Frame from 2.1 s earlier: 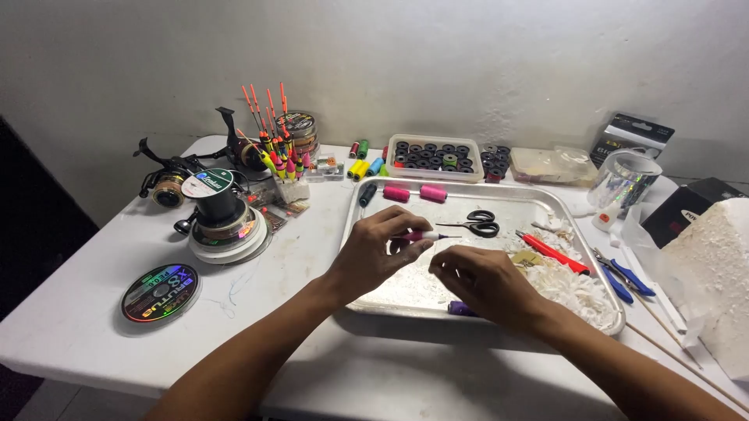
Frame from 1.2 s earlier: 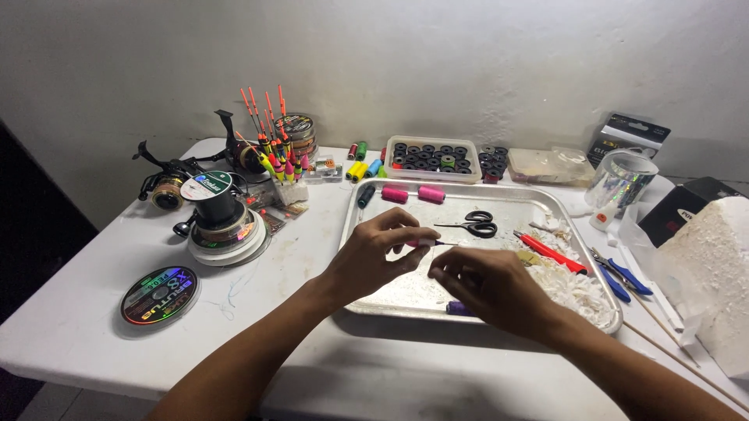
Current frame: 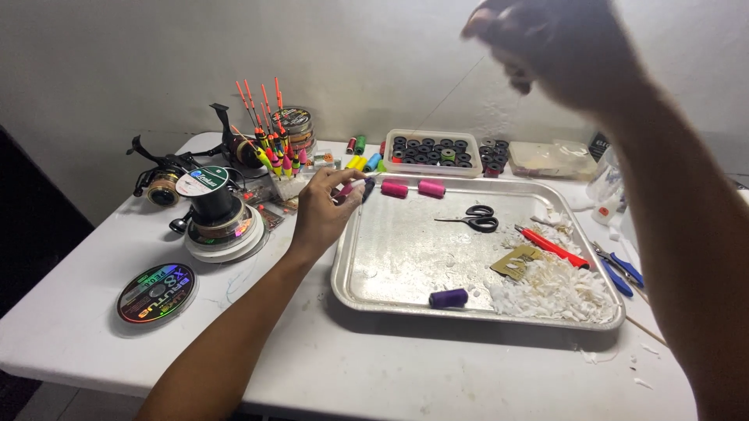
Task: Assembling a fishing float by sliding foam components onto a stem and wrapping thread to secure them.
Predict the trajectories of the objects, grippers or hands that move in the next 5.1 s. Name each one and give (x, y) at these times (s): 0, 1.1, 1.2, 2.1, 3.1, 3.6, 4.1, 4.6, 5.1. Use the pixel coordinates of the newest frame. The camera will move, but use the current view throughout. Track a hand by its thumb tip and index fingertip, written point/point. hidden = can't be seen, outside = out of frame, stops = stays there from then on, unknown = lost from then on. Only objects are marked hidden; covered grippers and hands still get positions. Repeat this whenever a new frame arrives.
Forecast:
pink, white and purple fishing float: (352, 187) (394, 202) (399, 204) (399, 213) (414, 237) (413, 231) stops
left hand: (364, 187)/(365, 175) (404, 204)/(405, 189) (405, 208)/(406, 193) (412, 219)/(409, 200) (423, 246)/(427, 231) (420, 239)/(427, 223) stops
right hand: (483, 21)/(476, 43) (421, 208)/(407, 187) (416, 219)/(408, 203) (426, 244)/(414, 239) (433, 229)/(437, 225) (434, 257)/(429, 251) (432, 268)/(426, 267) stops

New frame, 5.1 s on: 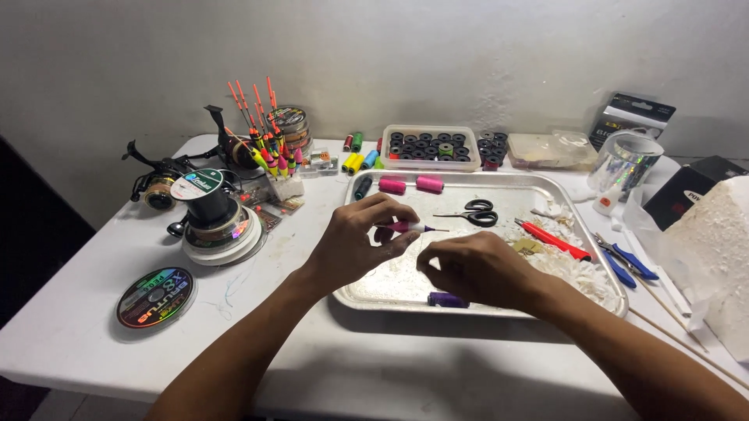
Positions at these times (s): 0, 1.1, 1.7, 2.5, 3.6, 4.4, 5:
right hand: (427, 269)/(423, 268) (427, 275)/(424, 276) (438, 254)/(434, 251) (437, 236)/(428, 228) (424, 247)/(434, 255) (436, 231)/(433, 224) (438, 211)/(435, 208)

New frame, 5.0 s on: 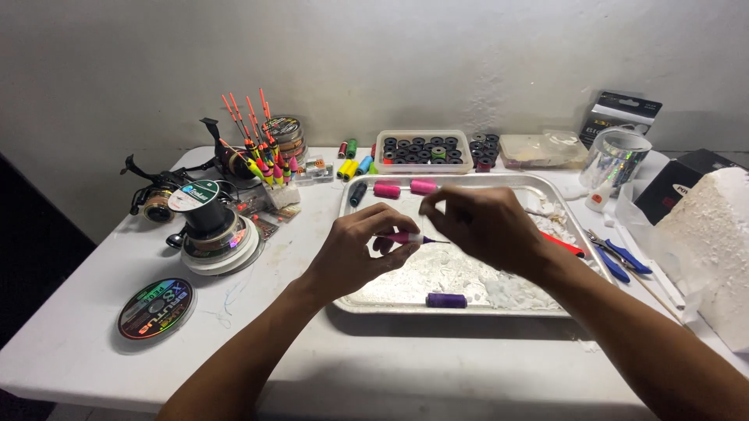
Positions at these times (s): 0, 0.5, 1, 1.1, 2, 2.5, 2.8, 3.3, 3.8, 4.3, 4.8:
pink, white and purple fishing float: (408, 239) (407, 236) (403, 235) (409, 240) (406, 231) (406, 233) (403, 231) (398, 222) (395, 220) (361, 189) (353, 185)
left hand: (412, 246)/(419, 230) (413, 244)/(417, 228) (414, 243)/(416, 226) (417, 246)/(421, 230) (412, 239)/(414, 221) (413, 241)/(417, 223) (412, 239)/(414, 223) (407, 230)/(407, 215) (406, 226)/(412, 207) (366, 188)/(369, 177) (359, 184)/(363, 174)
right hand: (430, 213)/(427, 211) (430, 230)/(427, 228) (424, 257)/(423, 255) (432, 220)/(427, 215) (426, 240)/(420, 237) (426, 222)/(422, 218) (419, 258)/(418, 260) (416, 276)/(413, 278) (424, 232)/(421, 234) (428, 267)/(417, 271) (472, 200)/(460, 204)

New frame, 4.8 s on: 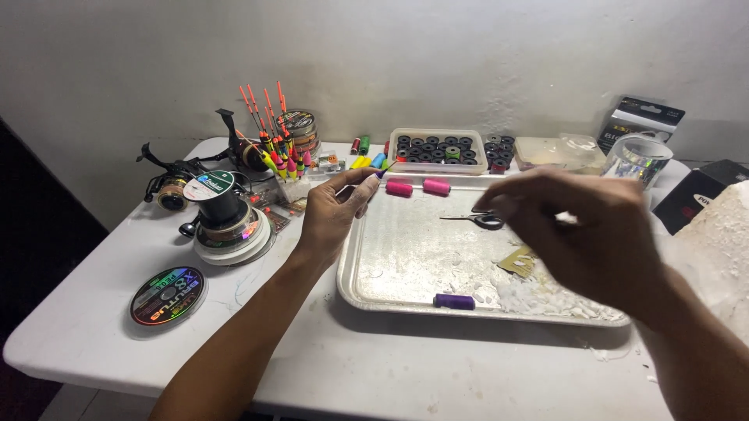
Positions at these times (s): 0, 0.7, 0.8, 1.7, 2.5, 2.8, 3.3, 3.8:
pink, white and purple fishing float: (370, 181) (378, 187) (383, 192) (419, 218) (437, 250) (439, 253) (432, 233) (418, 216)
purple thread spool: (454, 302) (472, 300) stops
left hand: (376, 181)/(380, 170) (384, 188)/(385, 177) (389, 190)/(392, 181) (417, 215)/(425, 201) (438, 240)/(445, 246) (442, 243)/(448, 249) (432, 227)/(437, 217) (417, 213)/(427, 202)
right hand: (498, 202)/(484, 205) (498, 255)/(490, 234) (467, 217)/(455, 204) (433, 214)/(425, 222) (439, 201)/(432, 206) (432, 206)/(425, 209) (434, 213)/(427, 214) (435, 225)/(434, 233)

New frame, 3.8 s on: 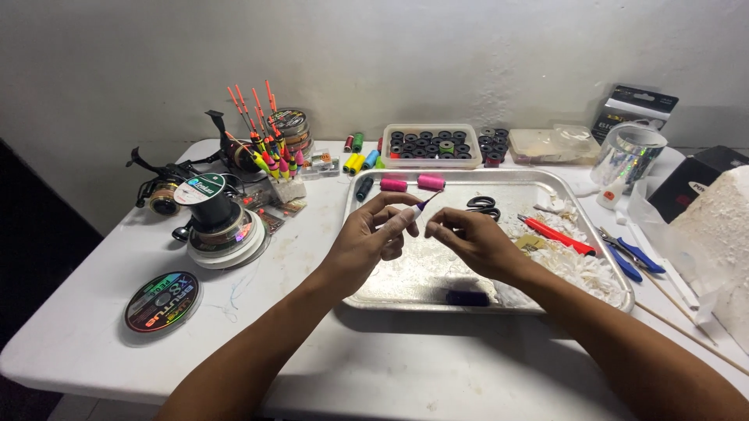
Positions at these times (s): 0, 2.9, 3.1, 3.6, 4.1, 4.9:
pink, white and purple fishing float: (410, 214) (422, 226) (417, 218) (412, 220) (416, 224) (425, 246)
left hand: (409, 211)/(418, 200) (433, 230)/(439, 213) (426, 223)/(430, 206) (421, 224)/(424, 207) (424, 230)/(427, 214) (431, 253)/(436, 239)
right hand: (428, 223)/(428, 230) (468, 210)/(451, 194) (439, 227)/(419, 230) (440, 251)/(431, 246) (438, 262)/(430, 259) (449, 202)/(441, 197)

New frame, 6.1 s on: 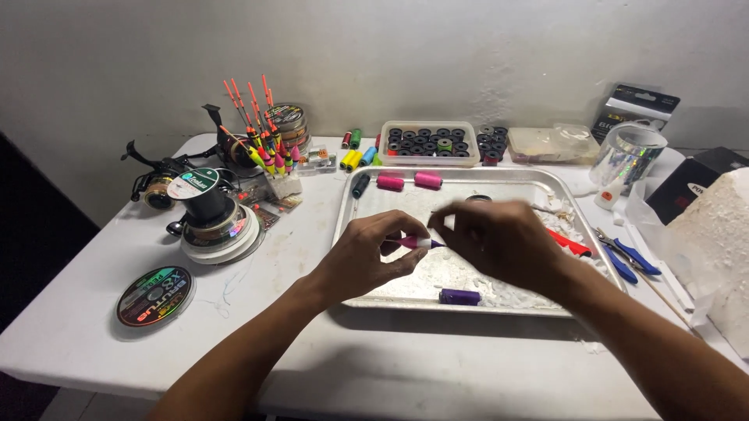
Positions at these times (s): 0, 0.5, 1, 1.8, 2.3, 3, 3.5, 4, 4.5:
right hand: (440, 234)/(435, 230) (435, 243)/(429, 240) (435, 267)/(433, 266) (444, 217)/(437, 212) (441, 218)/(435, 212) (430, 272)/(425, 267) (433, 260)/(427, 256) (434, 261)/(430, 254) (432, 251)/(427, 240)

